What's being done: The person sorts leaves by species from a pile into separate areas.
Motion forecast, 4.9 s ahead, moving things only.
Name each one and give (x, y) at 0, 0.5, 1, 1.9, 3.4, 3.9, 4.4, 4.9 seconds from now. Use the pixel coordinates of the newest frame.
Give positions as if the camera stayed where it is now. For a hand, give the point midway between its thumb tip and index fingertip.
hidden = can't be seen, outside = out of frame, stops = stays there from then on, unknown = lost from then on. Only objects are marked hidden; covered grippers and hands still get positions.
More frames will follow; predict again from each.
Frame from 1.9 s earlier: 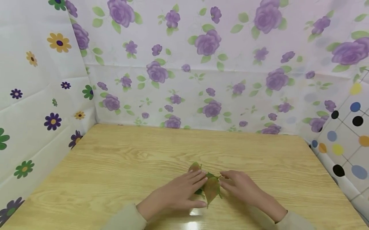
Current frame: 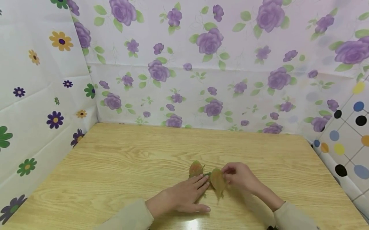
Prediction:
orange-green leaf: (217, 181) (225, 164) (237, 155) (267, 156) (274, 157) stops
reddish-orange leaf: (210, 180) (210, 180) (210, 180) (210, 180) (214, 182) (213, 180) (210, 180) (210, 172)
right hand: (219, 173) (226, 157) (239, 149) (268, 150) (273, 154) stops

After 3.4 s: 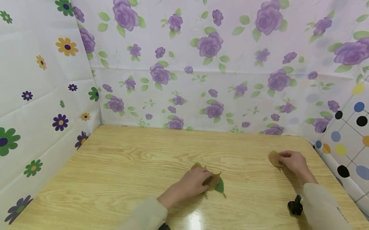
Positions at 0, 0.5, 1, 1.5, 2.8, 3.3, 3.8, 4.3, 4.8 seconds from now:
reddish-orange leaf: (214, 181) (214, 180) (211, 180) (211, 172) (246, 153) (256, 154) stops
left hand: (208, 180) (208, 177) (207, 172) (203, 167) (238, 152) (250, 153) (250, 155) (248, 154) (248, 147)

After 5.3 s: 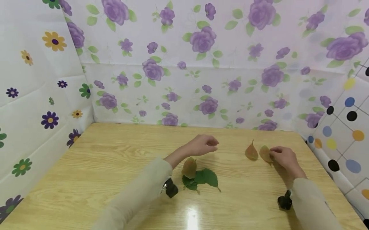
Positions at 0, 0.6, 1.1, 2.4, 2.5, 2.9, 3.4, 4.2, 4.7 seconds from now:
orange-green leaf: (189, 167) (189, 167) (189, 167) (190, 165) (190, 165) (190, 165) (193, 161) (202, 153) (218, 146)
left hand: (215, 145) (190, 169) (188, 178) stops
right hand: (266, 150) (262, 144) (233, 144) (191, 160) (191, 160) (191, 160) (194, 155) (204, 146) (220, 139)

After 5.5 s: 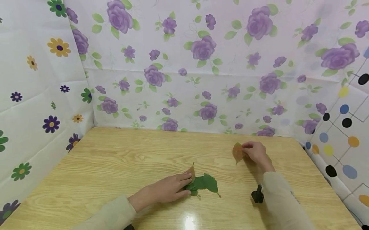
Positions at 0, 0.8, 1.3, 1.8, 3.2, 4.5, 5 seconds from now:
orange-brown leaf: (191, 172) (191, 174) (191, 170) (188, 169) (217, 148) (227, 149) (226, 150)
left hand: (188, 184) (188, 178) (188, 168) (185, 164) (210, 145) (223, 148) (221, 151)

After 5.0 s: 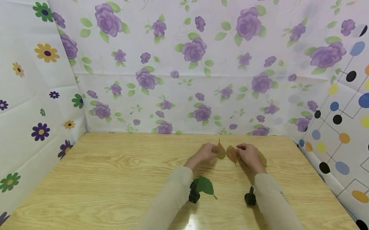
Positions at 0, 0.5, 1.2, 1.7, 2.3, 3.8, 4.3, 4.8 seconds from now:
green leaf: (186, 187) (186, 187) (186, 187) (186, 187) (186, 187) (182, 181) (179, 173) (164, 160)
left hand: (215, 152) (216, 156) (196, 171) (184, 182) (186, 185) (178, 174) (175, 165) (161, 153)
right hand: (234, 146) (231, 144) (209, 158) (196, 186) (196, 190) (196, 190) unknown

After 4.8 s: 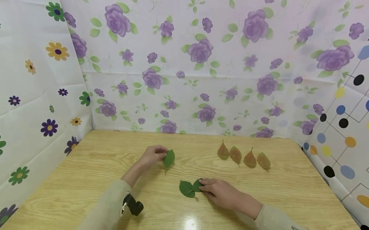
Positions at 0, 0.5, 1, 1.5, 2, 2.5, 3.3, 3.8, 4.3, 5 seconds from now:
green leaf: (168, 159) (154, 155) (144, 156) stops
green leaf: (209, 186) (209, 186) (209, 186) (209, 186) (211, 185) (212, 186) (207, 169) (191, 158) (174, 157) (152, 159)
left hand: (165, 152) (151, 149) (142, 150) (141, 152) stops
right hand: (200, 189) (203, 188) (203, 184) (204, 182) (205, 181) (207, 180) (204, 161) (190, 152) (174, 151) (155, 155)

